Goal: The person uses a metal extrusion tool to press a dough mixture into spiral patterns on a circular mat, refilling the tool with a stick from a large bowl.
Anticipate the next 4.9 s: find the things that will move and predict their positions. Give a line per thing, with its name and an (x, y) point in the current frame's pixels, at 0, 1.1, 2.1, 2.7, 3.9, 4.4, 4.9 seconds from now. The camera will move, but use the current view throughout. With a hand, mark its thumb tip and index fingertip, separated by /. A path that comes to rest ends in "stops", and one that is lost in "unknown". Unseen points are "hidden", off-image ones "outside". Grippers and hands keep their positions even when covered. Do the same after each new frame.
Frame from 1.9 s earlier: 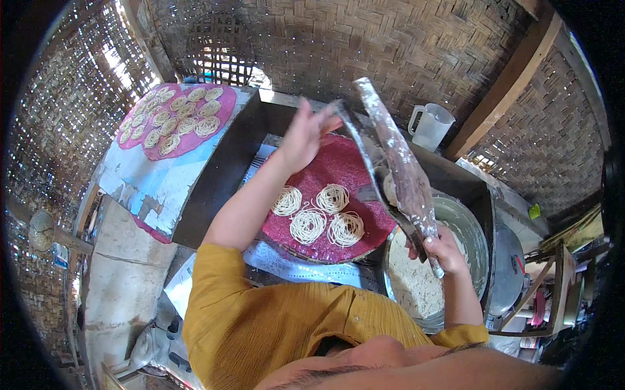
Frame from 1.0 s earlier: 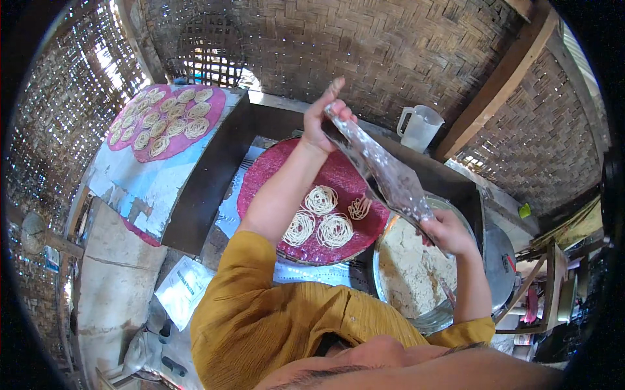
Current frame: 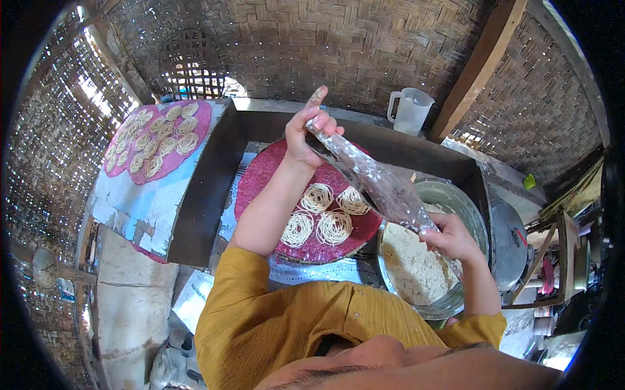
metal press barrel with dark handles: (361, 187) (391, 165) (297, 170) (285, 157) (304, 154) (351, 141) (385, 187)
wooden press plunger with handles: (383, 187) (410, 162) (304, 156) (294, 141) (321, 146) (366, 134) (396, 163)
left hand: (305, 104)/(325, 87) (356, 191)/(357, 181) (235, 112)/(239, 97) (212, 98)/(217, 78) (308, 146)/(321, 158) (293, 173)/(289, 151) (388, 188)/(378, 179)
right hand: (420, 236)/(414, 220) (430, 210)/(426, 211) (344, 171)/(352, 186) (343, 166)/(342, 158) (353, 190)/(357, 180) (388, 189)/(391, 190) (410, 207)/(414, 192)

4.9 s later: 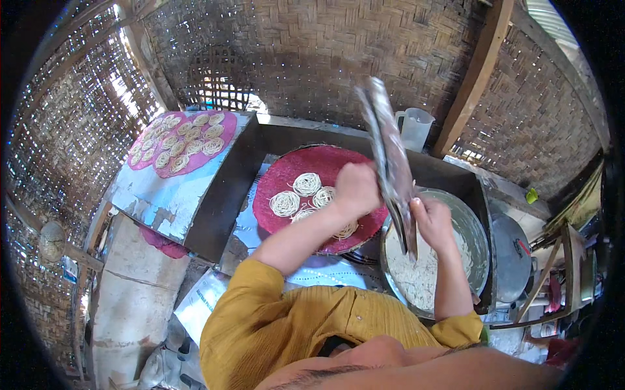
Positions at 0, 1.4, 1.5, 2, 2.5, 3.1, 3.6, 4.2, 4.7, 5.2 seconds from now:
metal press barrel with dark handles: (387, 185) (259, 209) (221, 213) (160, 288) (161, 285) (163, 283) (155, 285) (161, 242) (157, 241) (161, 244)
wooden press plunger with handles: (396, 164) (369, 181) (310, 169) (198, 222) (198, 221) (200, 220) (187, 232) (199, 202) (206, 205) (205, 205)
dough-coated spatula stick with brown handle: (453, 275) (453, 275) (453, 275) hidden hidden hidden hidden (446, 274) (447, 236) (431, 243)
left hand: (390, 187)/(381, 179) (280, 195)/(282, 172) (228, 200)/(229, 180) (157, 277)/(152, 263) (156, 274)/(153, 261) (158, 272)/(155, 259) (149, 276)/(148, 258) (150, 237)/(156, 218) stops
right hand: (408, 200)/(413, 190) (398, 232)/(402, 217) (368, 224)/(366, 215) (321, 201)/(315, 201) (330, 193)/(323, 192) (321, 206)/(312, 204) (392, 208)/(389, 202) (456, 281)/(459, 281) (452, 250)/(455, 249) (434, 250)/(437, 251)

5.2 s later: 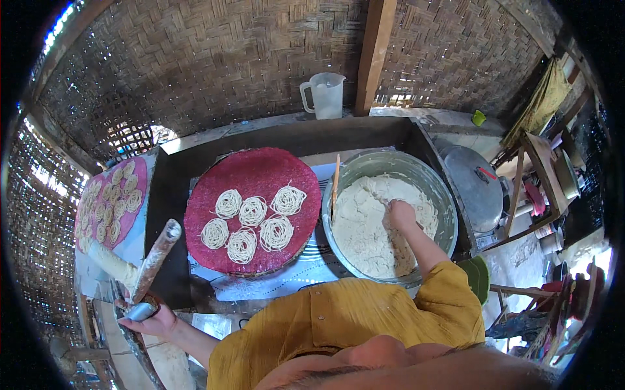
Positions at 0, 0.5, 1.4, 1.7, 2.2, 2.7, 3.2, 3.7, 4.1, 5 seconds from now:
metal press barrel with dark handles: (131, 324) (126, 299) (348, 236) (350, 214) (323, 184) (342, 202) (318, 189) (347, 201) (335, 178) (327, 167)
wooden press plunger with handles: (146, 268) (200, 266) (318, 274) (323, 261) (329, 249) (319, 252) (312, 258) (322, 247) (342, 231) (338, 237)
dough-coated spatula stick with brown handle: (385, 203) (366, 207) (421, 247) (462, 281) (417, 221) (423, 242) (424, 237) (436, 237) (404, 184) (371, 230)
left hand: (120, 322)/(116, 301) (133, 298)/(127, 275) (352, 238)/(346, 215) (356, 220)/(344, 200) (335, 199)/(334, 178) (342, 207)/(332, 192) (326, 199)/(318, 185) (345, 205)/(334, 192) (338, 191)/(330, 172) (332, 182)/(326, 174)
right hand: (390, 210)/(393, 209) (378, 218)/(381, 217) (447, 231)/(443, 210) (411, 247)/(403, 233) (437, 218)/(446, 210) (422, 222)/(435, 214) (442, 217)/(449, 212) (402, 220)/(398, 216) (411, 210)/(412, 208) (389, 234)/(397, 229)

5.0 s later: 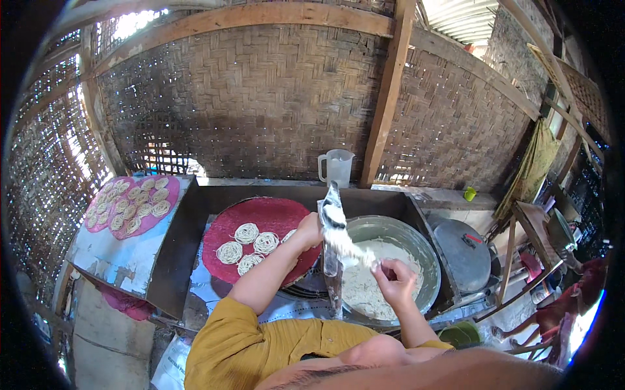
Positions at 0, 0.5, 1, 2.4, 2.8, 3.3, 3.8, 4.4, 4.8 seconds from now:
metal press barrel with dark handles: (333, 219) (337, 221) (285, 199) (342, 256) (317, 251) (208, 231) (204, 282) (183, 296) (190, 285)
wooden press plunger with handles: (334, 278) (336, 281) (330, 255) (367, 202) (334, 208) (300, 274) (340, 216) (314, 214) (323, 204)
dough-coated spatula stick with brown handle: (361, 256) (361, 261) (406, 235) (365, 259) (383, 250) (386, 284) stops
left hand: (335, 231)/(331, 226) (339, 233)/(333, 227) (308, 209)/(311, 202) (343, 254)/(340, 237) (328, 251)/(326, 233) (231, 256)/(229, 235) (211, 263)/(225, 258) (184, 281)/(199, 276) (202, 282)/(205, 268)
right hand: (377, 269)/(383, 266) (377, 270)/(383, 267) (404, 260)/(407, 257) (375, 276)/(380, 274) (399, 277)/(403, 276) (364, 263)/(300, 294) (332, 226)/(343, 197) (311, 227)/(315, 193) (315, 217)/(330, 182)

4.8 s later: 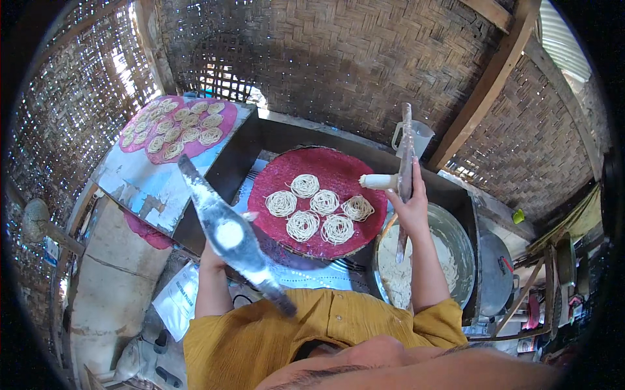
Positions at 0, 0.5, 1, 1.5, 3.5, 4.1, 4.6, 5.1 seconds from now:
metal press barrel with dark handles: (229, 234) (309, 211) (314, 221) (280, 250) (234, 272) (337, 248) (338, 227) (332, 221)
wooden press plunger with handles: (402, 181) (380, 208) (341, 210) (275, 209) (232, 232) (382, 220) (367, 213) (362, 213)
left hand: (244, 234)/(251, 216) (313, 233)/(308, 216) (325, 246)/(315, 230) (284, 240)/(274, 213) (246, 245)/(246, 214) (284, 173)/(346, 111) (287, 137)/(311, 139) (268, 127)/(290, 138)
right hand: (389, 193)/(416, 160) (373, 228)/(394, 180) (346, 271)/(354, 228) (373, 189)/(385, 163) (355, 280)/(347, 280) (422, 279)/(364, 269) (403, 252)/(373, 253) (404, 269)/(387, 262)

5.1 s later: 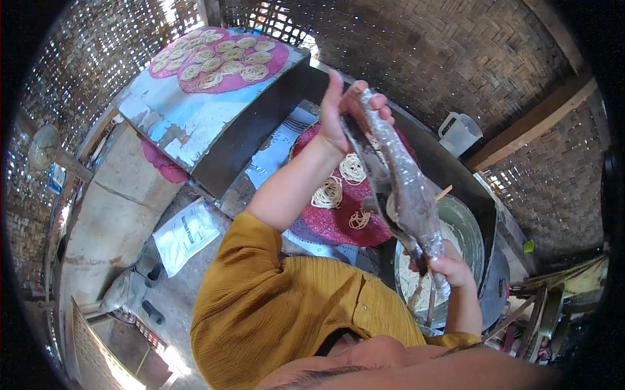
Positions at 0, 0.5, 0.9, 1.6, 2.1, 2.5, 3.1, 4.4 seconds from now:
metal press barrel with dark handles: (379, 195) (374, 192) (380, 200) (369, 185) (372, 183) (399, 189) (424, 193) (398, 159)
wooden press plunger with handles: (412, 195) (405, 199) (410, 215) (395, 191) (400, 188) (428, 200) (453, 190) (423, 171)
left hand: (330, 74)/(355, 92) (309, 68)/(336, 89) (333, 90)/(354, 115) (354, 102)/(386, 119) (356, 189)/(353, 188) (349, 249)/(352, 208) (397, 60)/(440, 74) (348, 49)/(376, 79)
right hand: (435, 264)/(414, 250) (427, 278)/(415, 246) (431, 293)/(422, 265) (411, 264)/(402, 236) (411, 265)/(399, 234) (429, 275)/(418, 247) (464, 248)/(431, 239) (437, 237)/(432, 215)

